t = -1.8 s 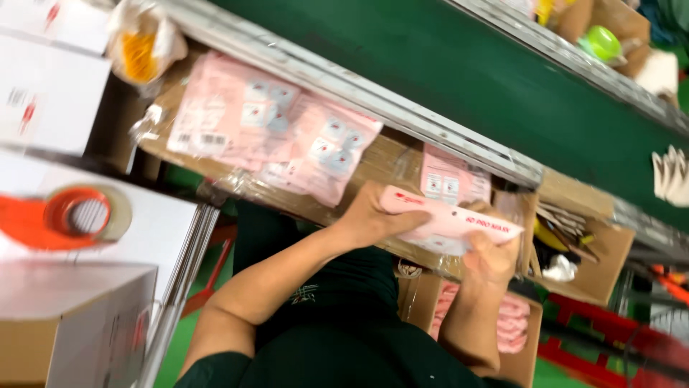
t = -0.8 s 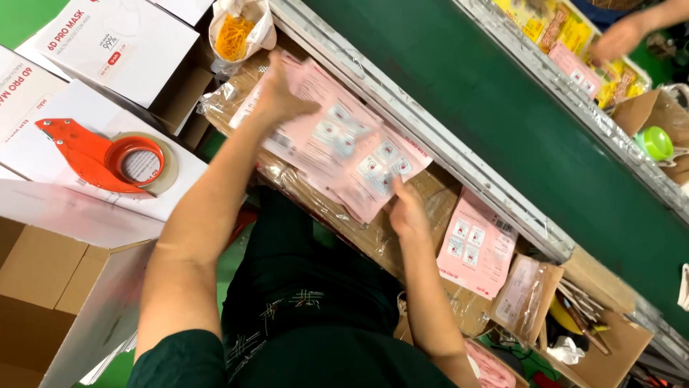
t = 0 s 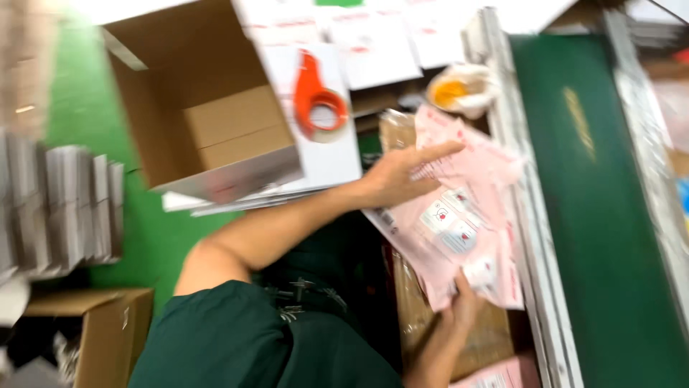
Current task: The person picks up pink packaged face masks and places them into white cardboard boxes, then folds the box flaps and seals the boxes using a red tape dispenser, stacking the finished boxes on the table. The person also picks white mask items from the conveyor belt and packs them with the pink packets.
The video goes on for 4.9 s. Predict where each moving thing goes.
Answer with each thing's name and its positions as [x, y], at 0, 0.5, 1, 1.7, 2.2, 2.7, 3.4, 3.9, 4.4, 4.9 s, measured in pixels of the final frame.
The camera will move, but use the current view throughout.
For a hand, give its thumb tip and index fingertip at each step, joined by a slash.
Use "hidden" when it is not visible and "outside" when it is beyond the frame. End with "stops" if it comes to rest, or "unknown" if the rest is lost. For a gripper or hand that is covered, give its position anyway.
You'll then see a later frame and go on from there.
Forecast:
pink mask packet: [490, 269] [457, 254] [464, 254] [374, 199] hidden hidden hidden hidden hidden hidden
pink mask packet: hidden [425, 212] [433, 209] [396, 167] hidden hidden hidden hidden hidden hidden
pile of pink mask packets: [447, 205] [151, 68] [229, 78] [205, 131] hidden hidden hidden hidden hidden hidden
left hand: [436, 187]/[460, 142] [115, 54]/outside [214, 62]/[202, 21] [319, 217]/[330, 196] unknown
right hand: [454, 270]/[476, 255] [445, 263]/[468, 249] [453, 264]/[476, 251] [352, 260]/[381, 234] [300, 288]/[298, 266] [373, 297]/[378, 277] outside outside outside outside

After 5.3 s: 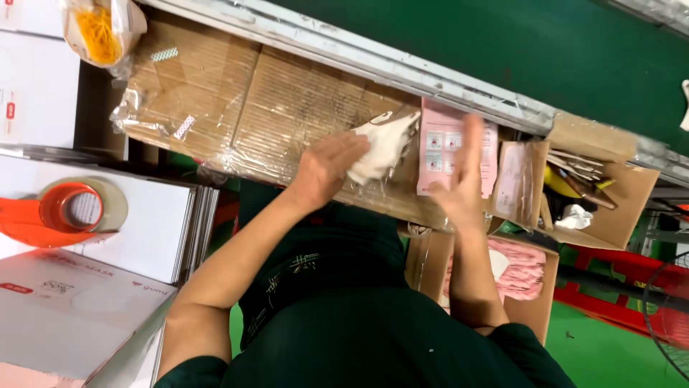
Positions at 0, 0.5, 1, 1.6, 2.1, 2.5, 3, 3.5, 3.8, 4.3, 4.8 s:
bunch of white masks: [379, 145] [373, 157] [418, 208] [535, 216] [469, 189] [413, 223] hidden hidden hidden hidden hidden
pink mask pouch: [452, 151] [452, 151] [452, 151] [466, 147] [451, 122] [402, 129] [338, 107] [359, 139] [355, 196] [343, 200] [346, 207]
left hand: [348, 158]/[367, 144] [360, 168]/[360, 132] [404, 184]/[405, 181] [448, 200]/[447, 181] [432, 165]/[437, 151] [393, 206]/[397, 199] [357, 174]/[352, 151] [372, 182]/[373, 161] [345, 223]/[320, 193] [308, 195]/[313, 191] [322, 192]/[327, 185]
right hand: [416, 178]/[461, 124] [376, 162]/[374, 142] [431, 213]/[429, 180] [557, 221]/[562, 210] [509, 165]/[498, 150] [452, 153]/[466, 125] [391, 175]/[386, 153] [376, 179]/[375, 150] [393, 182]/[384, 173] [415, 160]/[410, 165] [396, 181]/[392, 177]

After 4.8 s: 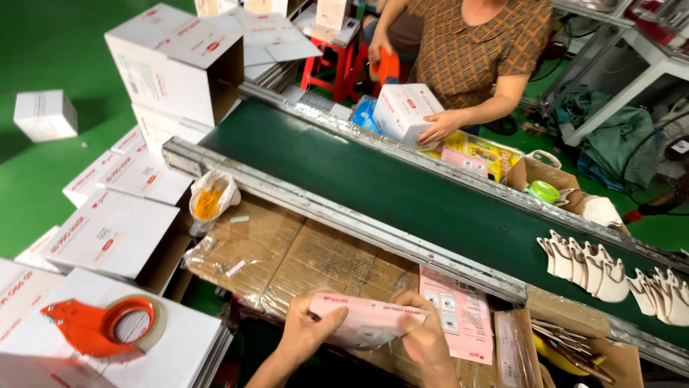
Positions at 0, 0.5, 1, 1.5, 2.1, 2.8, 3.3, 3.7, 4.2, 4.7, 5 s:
pink mask pouch: [364, 320] [362, 316] [272, 256] stops
bunch of white masks: [584, 266] [584, 266] [581, 251] [582, 249] [417, 288] [377, 294] [386, 297] [501, 342] [547, 356] [431, 314] [419, 341]
pink mask pouch: [459, 315] [459, 315] [459, 315] [459, 315] [459, 315] [459, 315] [459, 315] [459, 315] [457, 315] [403, 279] [384, 273]
left hand: [345, 311]/[349, 308] [346, 309]/[340, 295] [258, 235]/[241, 217] [332, 268]/[330, 252] [385, 307]/[399, 287] [381, 317]/[367, 274] [375, 320]/[373, 294] [425, 298]/[432, 290] [449, 369]/[444, 353] [411, 296]/[404, 295] [392, 341]/[386, 337]
right hand: [401, 315]/[398, 314] [417, 316]/[412, 300] [573, 267]/[620, 254] [561, 253]/[565, 241] [450, 308]/[431, 299] [385, 314]/[389, 295] [381, 313]/[387, 292] [513, 346]/[502, 316] [573, 374]/[576, 360] [457, 320]/[462, 303] [434, 296]/[435, 276]

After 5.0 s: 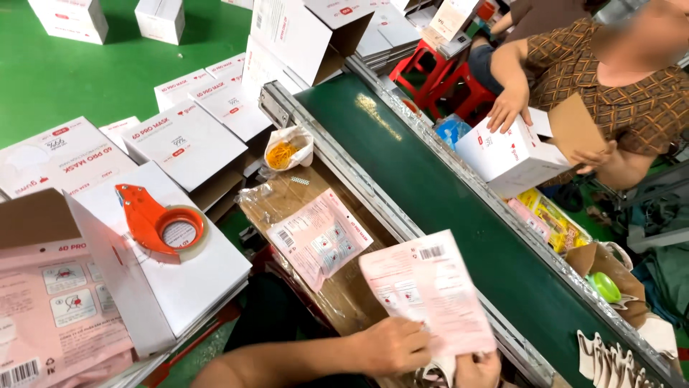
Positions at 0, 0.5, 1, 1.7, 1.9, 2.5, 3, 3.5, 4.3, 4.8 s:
bunch of white masks: [436, 374] [408, 317] hidden hidden hidden hidden hidden hidden hidden hidden
pink mask pouch: [427, 296] [407, 249] [437, 299] [429, 331] [421, 333] [346, 238] [340, 228] stops
bunch of white masks: [616, 364] [616, 364] [616, 364] [616, 364] [616, 364] [616, 364] [616, 364] [554, 282] [458, 313] [445, 323]
left hand: [419, 362]/[417, 356] [404, 299]/[405, 287] [429, 331]/[429, 303] [404, 314]/[407, 313] [404, 312]/[403, 309] [334, 236]/[328, 216] [315, 217]/[308, 188] [410, 289]/[418, 263] [403, 328]/[433, 312] [408, 349]/[419, 307]
right hand: [463, 339]/[471, 321] [433, 320]/[434, 314] [431, 347]/[434, 321] [466, 345]/[476, 336] [464, 345]/[462, 346] [453, 346]/[454, 330] [570, 384]/[584, 378] [504, 290]/[534, 270] [455, 372]/[510, 338] [411, 340]/[432, 323]

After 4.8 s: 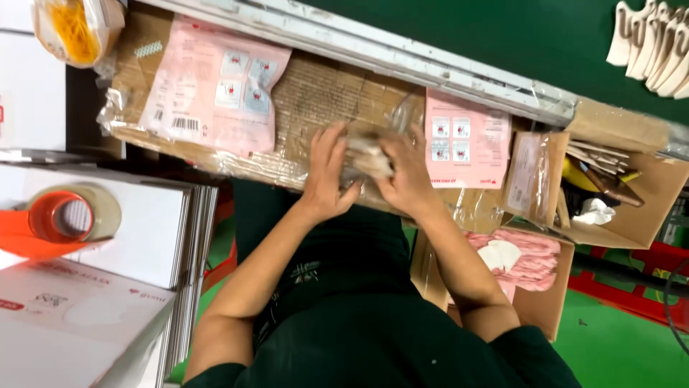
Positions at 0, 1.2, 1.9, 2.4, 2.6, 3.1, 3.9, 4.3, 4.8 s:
bunch of white masks: [367, 157] [508, 208] [457, 213] hidden hidden hidden hidden hidden hidden
pink mask pouch: [467, 140] [481, 132] [438, 109] [383, 121] [372, 112] [380, 196] [405, 183] [315, 143] [293, 133]
left hand: [361, 179]/[344, 137] [449, 165]/[450, 157] [379, 193]/[366, 168] [406, 190]/[403, 155] [381, 166]/[378, 137] [382, 194]/[391, 175] [375, 183]/[380, 173] [402, 199]/[398, 174] [336, 173]/[350, 150]
right hand: [360, 168]/[372, 138] [532, 194]/[533, 178] [486, 147]/[500, 124] [432, 141]/[432, 107] [418, 196]/[406, 148] [417, 180]/[408, 173] [470, 162]/[468, 141] [396, 115]/[394, 105] [563, 31]/outside

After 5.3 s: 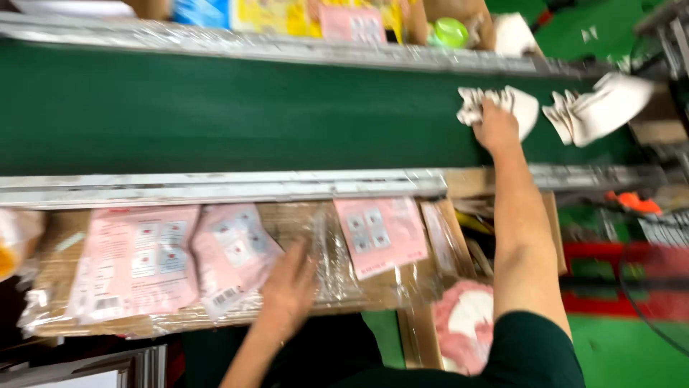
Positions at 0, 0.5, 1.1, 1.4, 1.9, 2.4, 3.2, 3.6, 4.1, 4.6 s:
bunch of white masks: [498, 110] [360, 255] [336, 297] [341, 294] [558, 307] [458, 280] [336, 344] hidden hidden hidden
pink mask pouch: [380, 235] [380, 235] [380, 235] [380, 235] [388, 227] [380, 246] [325, 248] [322, 256] [342, 266] [322, 337]
left hand: [314, 279]/[313, 254] [345, 302]/[372, 287] [343, 283]/[340, 260] [349, 299]/[343, 266] [387, 244]/[384, 246] [396, 258]/[394, 249] [307, 303]/[286, 273] [338, 295]/[330, 267] [371, 309]/[365, 279] [301, 324]/[304, 316]
right hand: [478, 127]/[484, 108] [397, 249]/[395, 215] [359, 280]/[357, 261] [359, 281]/[360, 264] [467, 268]/[470, 249] [502, 277]/[484, 248] [380, 246]/[389, 219] [357, 257]/[359, 217] [377, 260]/[366, 248] [391, 276]/[412, 246]

